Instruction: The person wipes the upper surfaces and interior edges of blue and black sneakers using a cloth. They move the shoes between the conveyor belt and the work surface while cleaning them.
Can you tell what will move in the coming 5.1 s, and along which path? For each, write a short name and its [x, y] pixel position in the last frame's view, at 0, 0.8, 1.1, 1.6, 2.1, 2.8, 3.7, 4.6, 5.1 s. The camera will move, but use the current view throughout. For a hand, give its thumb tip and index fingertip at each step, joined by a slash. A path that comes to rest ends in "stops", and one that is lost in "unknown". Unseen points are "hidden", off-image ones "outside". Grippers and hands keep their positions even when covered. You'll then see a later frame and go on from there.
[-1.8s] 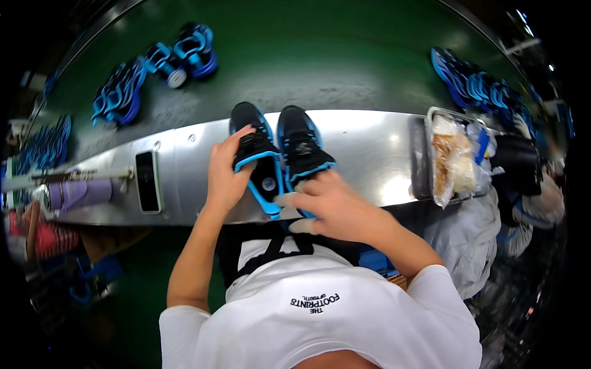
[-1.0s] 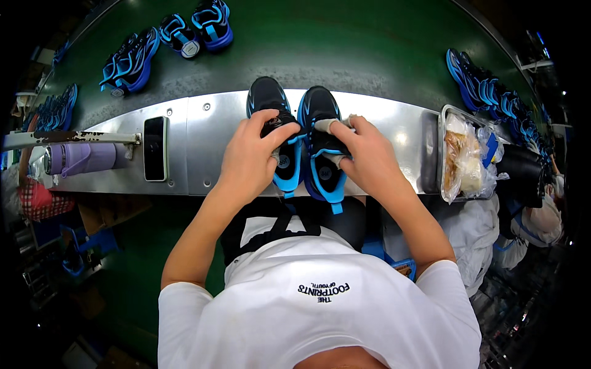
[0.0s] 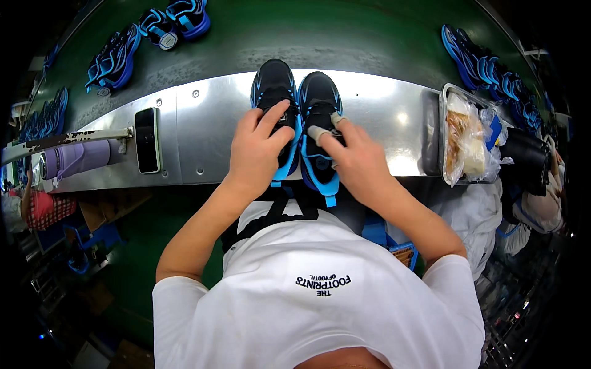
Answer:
black and blue sneaker, right foot: [320, 134] [320, 133] [322, 138] [327, 139] stops
left hand: [275, 140]/[287, 135] [289, 155]/[297, 129] [282, 122]/[287, 109] [282, 124]/[293, 103] [280, 127]/[292, 104] [273, 121]/[290, 99] [330, 169]/[341, 164] stops
right hand: [331, 153]/[315, 133] [329, 168]/[320, 158] [333, 166]/[323, 151] [331, 156]/[321, 141] [331, 153]/[324, 135] [334, 155]/[324, 134] [336, 153]/[327, 130] [336, 157]/[325, 139] [333, 157]/[324, 135]

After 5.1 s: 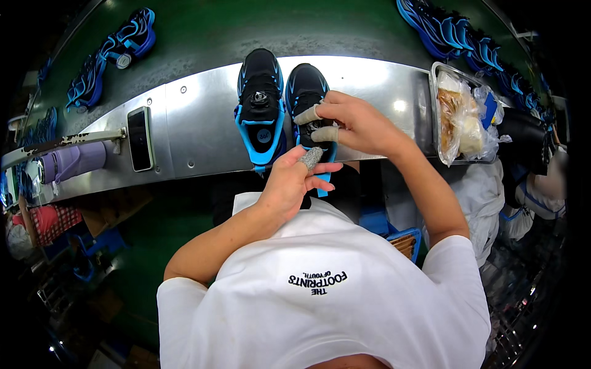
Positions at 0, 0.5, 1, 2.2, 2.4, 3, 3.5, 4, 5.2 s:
black and blue sneaker, left foot: [260, 108] [264, 107] [263, 108] [253, 104] [254, 105] [225, 25] [163, 24] stops
black and blue sneaker, right foot: [310, 125] [313, 128] [313, 128] [313, 128] [313, 128] [267, 42] [197, 25] stops
black and blue sneaker, left foot: [423, 28] [423, 28] [423, 28] [423, 28] [423, 28] [423, 28] [400, 17] [270, 76] [276, 91]
black and blue sneaker, right foot: hidden hidden hidden hidden hidden [426, 17] [423, 17] [314, 68] [323, 103]
left hand: [316, 153]/[325, 148] [272, 108]/[268, 78] [269, 115]/[276, 85] [255, 129]/[270, 126] [254, 128]/[270, 126] [265, 33]/[251, 43] [218, 61]/[219, 52] [280, 107]/[264, 75] [283, 130]/[301, 93]
right hand: [314, 141]/[303, 119] [312, 77]/[309, 66] [281, 64]/[276, 60] [267, 114]/[259, 99] [262, 114]/[256, 96] [401, 51]/[397, 42] [416, 44]/[423, 36] [318, 141]/[323, 124] [324, 138]/[317, 118]

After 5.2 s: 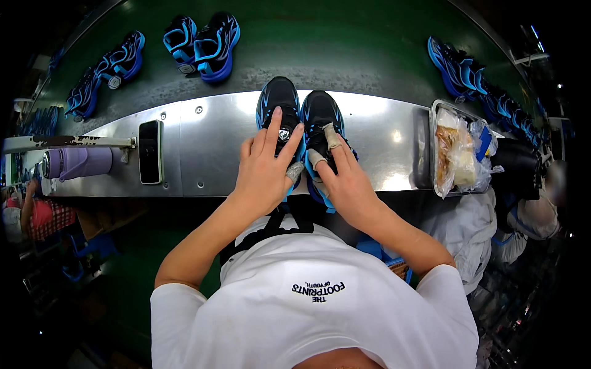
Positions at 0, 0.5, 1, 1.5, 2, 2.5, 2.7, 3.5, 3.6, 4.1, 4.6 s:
black and blue sneaker, right foot: [323, 146] [324, 152] [328, 157] stops
left hand: [283, 165]/[303, 130] [284, 148]/[296, 130] [288, 140]/[293, 126] [290, 139]/[299, 128] [283, 136]/[294, 116] [295, 142]/[306, 120] [304, 147]/[309, 135] [335, 185]/[344, 182] stops
right hand: [322, 176]/[317, 156] [322, 182]/[319, 161] [339, 170]/[327, 155] [336, 175]/[331, 156] [336, 177]/[331, 160] [335, 172]/[331, 155] [338, 175]/[334, 156] [339, 171]/[330, 152] [341, 169]/[333, 150] [340, 172]/[336, 155] [342, 174]/[333, 160]

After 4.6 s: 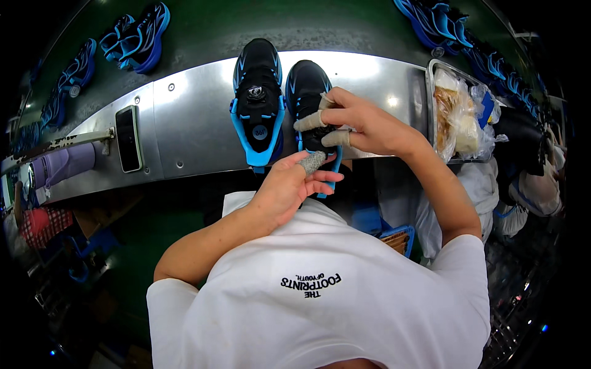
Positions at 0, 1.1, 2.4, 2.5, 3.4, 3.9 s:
black and blue sneaker, left foot: [258, 102] [261, 104] [259, 106] [258, 106] [249, 99] [244, 59]
black and blue sneaker, right foot: [311, 124] [314, 130] [314, 130] [314, 130] [314, 130] [299, 87]
left hand: [316, 157]/[329, 154] [264, 108]/[268, 84] [267, 117]/[271, 87] [274, 113]/[260, 86] [260, 165]/[265, 145] [273, 73]/[277, 65]
right hand: [325, 142]/[314, 126] [261, 51]/[265, 35] [241, 51]/[245, 41] [242, 52]/[246, 42] [255, 110]/[246, 93] [358, 54]/[355, 45]

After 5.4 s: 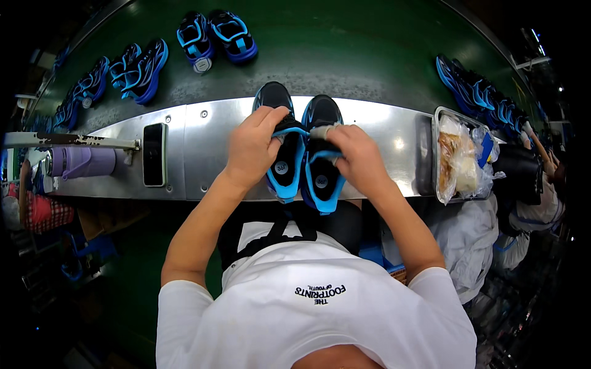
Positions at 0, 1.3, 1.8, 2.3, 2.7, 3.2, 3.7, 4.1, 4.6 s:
black and blue sneaker, left foot: [280, 140] [293, 141] [296, 138] [296, 138] [297, 136] [297, 136] [297, 136] [297, 136] [304, 140]
black and blue sneaker, right foot: [323, 153] [337, 161] [339, 161] [343, 165] stops
left hand: [271, 135]/[284, 108] [295, 148]/[307, 141] [295, 146]/[308, 137] [297, 141]/[308, 129] [336, 194]/[340, 196] [345, 190]/[351, 189] [346, 189]/[352, 188] [343, 188]/[348, 191] [302, 150]/[310, 127]
right hand: [329, 151]/[324, 130] [338, 172]/[329, 156] [340, 171]/[336, 155] [343, 179]/[336, 163] [343, 178]/[338, 160] [349, 178]/[342, 158] [347, 175]/[343, 156] [348, 171]/[344, 151] [309, 104]/[311, 84]

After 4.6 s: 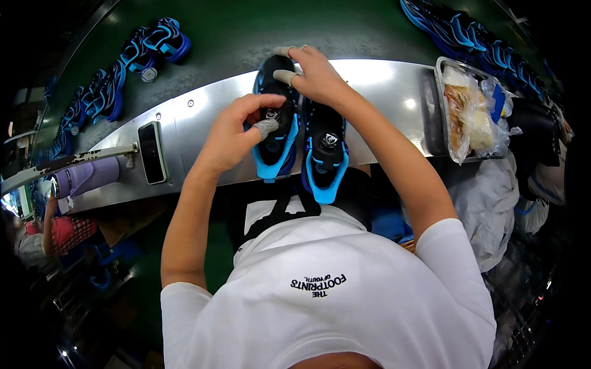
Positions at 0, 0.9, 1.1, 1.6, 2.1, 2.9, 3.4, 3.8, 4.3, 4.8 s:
black and blue sneaker, left foot: [275, 118] [275, 120] [276, 119] [277, 119] [277, 120] [282, 111] [194, 25] [192, 32] stops
black and blue sneaker, right foot: [324, 143] [324, 143] [324, 143] [324, 143] [324, 143] [327, 133] [232, 28] [225, 25] stops
black and blue sneaker, left foot: [427, 27] [427, 27] [427, 27] [427, 27] [427, 27] [427, 27] [427, 27] [411, 22] [315, 48] [293, 92]
black and blue sneaker, right foot: hidden hidden hidden hidden hidden hidden [436, 20] [436, 25] [364, 59] [336, 122]
left hand: [273, 130]/[278, 103] [272, 131]/[278, 96] [272, 123]/[271, 93] [279, 126]/[280, 95] [271, 128]/[283, 99] [317, 171]/[313, 162] [217, 37]/[216, 38] [228, 89]/[232, 74] [308, 90]/[282, 60] [283, 109]/[290, 78]
right hand: [279, 77]/[279, 54] [267, 72]/[263, 56] [268, 71]/[265, 56] [269, 70]/[268, 59] [266, 68]/[264, 57] [327, 144]/[326, 127] [373, 90]/[369, 83] [434, 53]/[438, 36] [339, 85]/[345, 71] [353, 127]/[343, 100]

